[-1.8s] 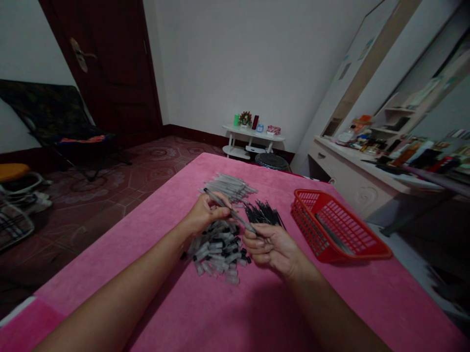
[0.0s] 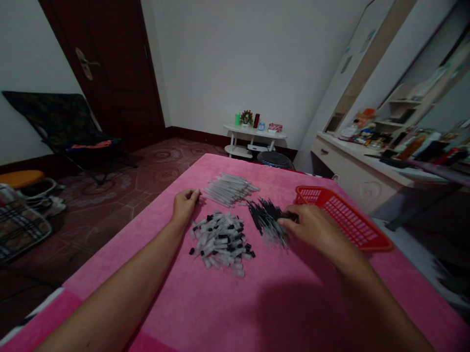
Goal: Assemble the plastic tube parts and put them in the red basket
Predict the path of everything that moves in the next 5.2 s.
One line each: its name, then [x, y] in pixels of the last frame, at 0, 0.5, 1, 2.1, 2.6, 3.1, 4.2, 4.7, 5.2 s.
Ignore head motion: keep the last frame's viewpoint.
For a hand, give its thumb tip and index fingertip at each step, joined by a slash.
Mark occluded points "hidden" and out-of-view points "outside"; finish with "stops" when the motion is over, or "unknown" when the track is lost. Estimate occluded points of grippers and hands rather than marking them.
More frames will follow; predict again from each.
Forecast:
translucent pen barrel: hidden hidden hidden [207, 203] [224, 211] [216, 208] [221, 211] [221, 211] [223, 213]
black ink refill: hidden hidden hidden hidden hidden [257, 223] [255, 217] [255, 217] [241, 218]
left hand: [200, 191]/[201, 195] [199, 190]/[200, 193] [208, 190]/[213, 194] [207, 206]/[213, 205] [218, 217]/[225, 212] [209, 211]/[215, 206] [212, 213]/[220, 209] [212, 214]/[220, 210] [216, 217]/[224, 214]
right hand: [282, 219]/[285, 222] [274, 222]/[275, 224] [272, 224]/[272, 227] [261, 233]/[262, 234] [265, 234]/[265, 235] [268, 237]/[265, 236] [278, 221]/[266, 217] [279, 220]/[268, 217] [258, 221]/[255, 215]

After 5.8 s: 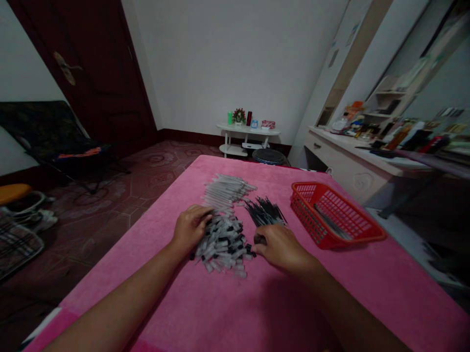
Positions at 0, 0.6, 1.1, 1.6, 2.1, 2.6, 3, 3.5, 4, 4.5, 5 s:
translucent pen barrel: [213, 214] [220, 218] [223, 221] [224, 221] [224, 221] [224, 221] [225, 223] stops
left hand: [211, 215]/[215, 211] [216, 222]/[223, 218] [217, 224]/[224, 219] [218, 225]/[225, 220] [218, 225]/[225, 220] [219, 225]/[225, 220] [220, 227]/[227, 221] [220, 228]/[228, 223] stops
right hand: [255, 248]/[257, 244] [254, 233]/[251, 232] [244, 229]/[246, 227] [247, 227]/[248, 225] [250, 223]/[246, 223] [246, 226]/[248, 225] [246, 229]/[244, 226] [245, 228]/[244, 226] [245, 226]/[246, 228] [247, 225]/[246, 234] [245, 225]/[246, 240]

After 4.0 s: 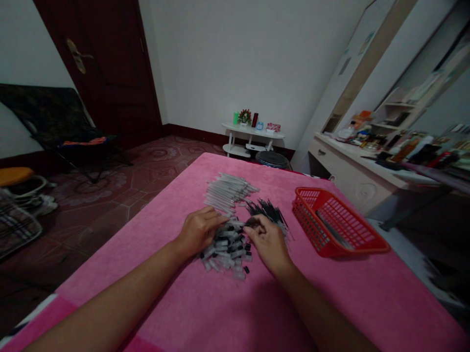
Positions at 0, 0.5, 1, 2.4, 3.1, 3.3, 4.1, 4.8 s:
translucent pen barrel: [227, 222] [228, 224] [229, 224] [201, 203] [199, 202] [201, 203] [195, 200] [214, 210]
left hand: [221, 225]/[230, 221] [223, 227]/[230, 224] [223, 228]/[231, 224] [211, 203]/[205, 201] [207, 200]/[202, 200] [207, 200]/[202, 200] [204, 199]/[200, 199] [220, 209]/[216, 206]
right hand: [247, 227]/[247, 229] [248, 226]/[247, 236] [247, 226]/[247, 241] [262, 240]/[266, 238] [267, 243]/[265, 243] [267, 234]/[267, 234] unknown

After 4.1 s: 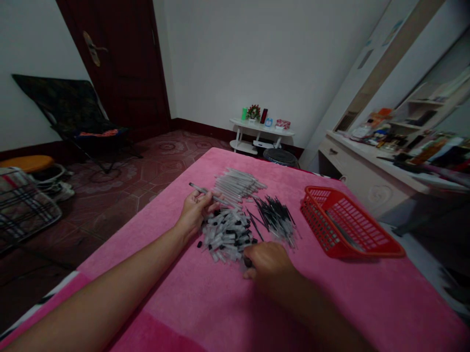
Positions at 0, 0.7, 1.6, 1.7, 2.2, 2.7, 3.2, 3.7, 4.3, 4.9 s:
translucent pen barrel: [205, 193] [223, 203] [227, 212] [227, 213] [261, 209] [345, 227] hidden hidden hidden hidden
pile of pen caps: [227, 235] [227, 235] [227, 235] [227, 235] [227, 235] [227, 235] [241, 240] [246, 240] [247, 239] [243, 236]
left hand: [214, 192]/[209, 193] [230, 203]/[225, 200] [238, 216]/[228, 214] [238, 218]/[228, 215] [238, 212]/[236, 207] [230, 209]/[233, 207] [230, 273]/[242, 230] [243, 267]/[248, 228] [253, 266]/[254, 225] [228, 213]/[232, 202]

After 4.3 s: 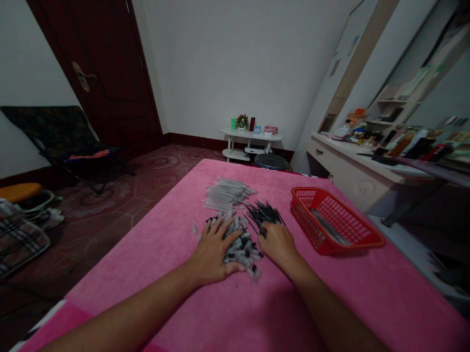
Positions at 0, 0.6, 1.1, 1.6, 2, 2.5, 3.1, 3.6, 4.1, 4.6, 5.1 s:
pile of pen caps: [239, 246] [234, 244] [230, 241] stops
translucent pen barrel: hidden hidden [220, 204] [219, 207] [218, 204] [221, 205] [223, 206] [229, 208] [217, 201] [231, 206] [234, 210]
black ink refill: hidden [258, 199] [260, 198] [252, 208] [251, 210] [252, 212] [252, 213] [241, 215] hidden hidden hidden
left hand: [245, 273]/[244, 232] [218, 223]/[221, 211] [215, 205]/[218, 202] [213, 210]/[220, 208] [212, 204]/[218, 202] [214, 206]/[220, 203] [215, 208]/[220, 204] [220, 208]/[228, 205] [209, 199]/[214, 195] [222, 209]/[231, 207] [224, 212]/[234, 210]
right hand: [264, 235]/[263, 235] [264, 210]/[265, 213] [266, 209]/[267, 210] [259, 222]/[254, 218] [261, 222]/[254, 218] [262, 221]/[255, 217] [265, 217]/[258, 213] [252, 215]/[249, 210] [266, 243]/[261, 242] [254, 214]/[250, 211] [252, 216]/[249, 213]

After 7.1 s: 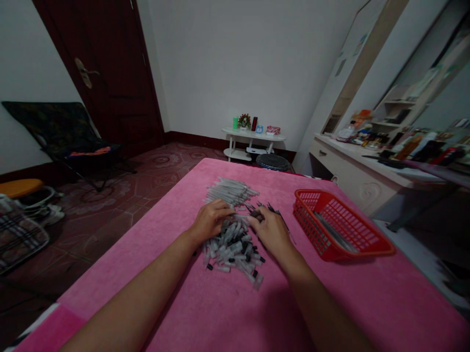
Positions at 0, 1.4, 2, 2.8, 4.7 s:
translucent pen barrel: [235, 215] [213, 198] [220, 202] [224, 205] [332, 229]
translucent pen cap: hidden [254, 236] [252, 216] [248, 213] hidden
left hand: [226, 217]/[238, 214] [221, 198]/[216, 196] [228, 204]/[222, 200] [231, 204]/[226, 205] [208, 205]/[208, 203]
right hand: [251, 217]/[252, 221] [256, 237]/[253, 235] [253, 219]/[250, 215] [253, 215]/[248, 212] [326, 216]/[335, 224]

